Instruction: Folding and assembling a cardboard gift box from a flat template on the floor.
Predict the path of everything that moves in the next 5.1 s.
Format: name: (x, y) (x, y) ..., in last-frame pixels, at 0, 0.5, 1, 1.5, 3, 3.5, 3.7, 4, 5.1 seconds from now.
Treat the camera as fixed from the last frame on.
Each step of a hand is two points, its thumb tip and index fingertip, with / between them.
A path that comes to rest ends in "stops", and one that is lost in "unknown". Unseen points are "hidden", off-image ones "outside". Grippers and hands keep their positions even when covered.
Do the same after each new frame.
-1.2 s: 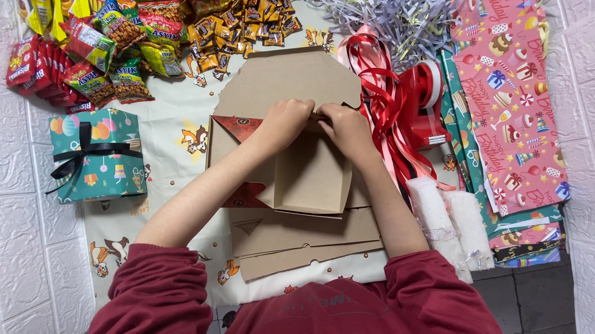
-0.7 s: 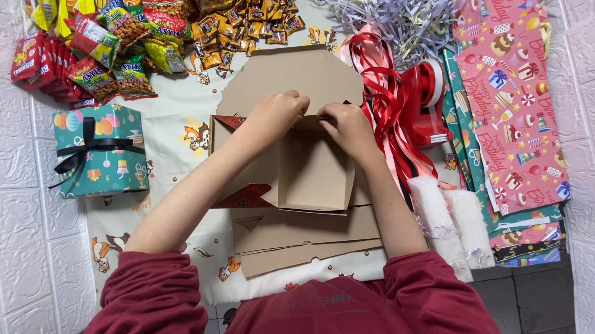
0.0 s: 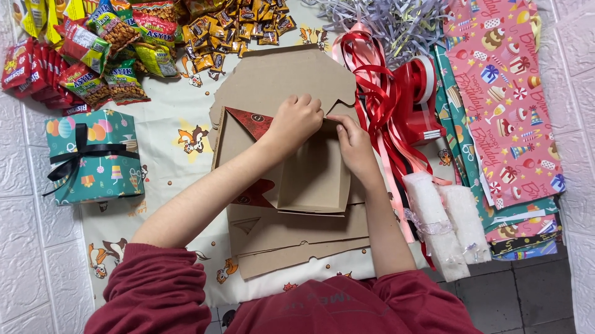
brown cardboard box with red lid flaps: (288, 167) (285, 167) (281, 168) (279, 172) (287, 172) (286, 170) (286, 172) (280, 153) (287, 125)
left hand: (312, 113)/(313, 117) (296, 116)/(299, 114) (289, 115)/(287, 113) (298, 119)/(296, 115) (313, 131)/(318, 110) (296, 123)/(300, 121) (298, 125)/(299, 120) (298, 85)/(295, 75) (270, 156)/(240, 115)
right hand: (339, 126)/(327, 116) (329, 130)/(333, 122) (332, 123)/(328, 123) (329, 124)/(322, 122) (331, 124)/(323, 121) (327, 126)/(321, 124) (321, 130)/(315, 122) (331, 122)/(328, 118) (328, 133)/(332, 102)

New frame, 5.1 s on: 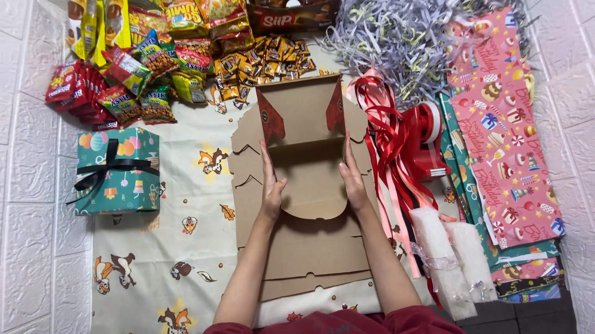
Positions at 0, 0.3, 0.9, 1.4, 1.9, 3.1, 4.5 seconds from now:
brown cardboard box with red lid flaps: (305, 154) (306, 154) (308, 157) (308, 151) (307, 149) (305, 146) (303, 136)
left hand: (286, 182)/(263, 142) (283, 182)/(263, 144) (280, 184)/(263, 147) (274, 178)/(262, 143) (273, 177)/(268, 148) (297, 218)/(274, 155) (294, 191)/(274, 154)
right hand: (342, 164)/(347, 137) (346, 164)/(349, 139) (352, 165)/(353, 141) (354, 162)/(355, 140) (355, 161)/(356, 139) (327, 215)/(343, 148) (322, 186)/(353, 141)

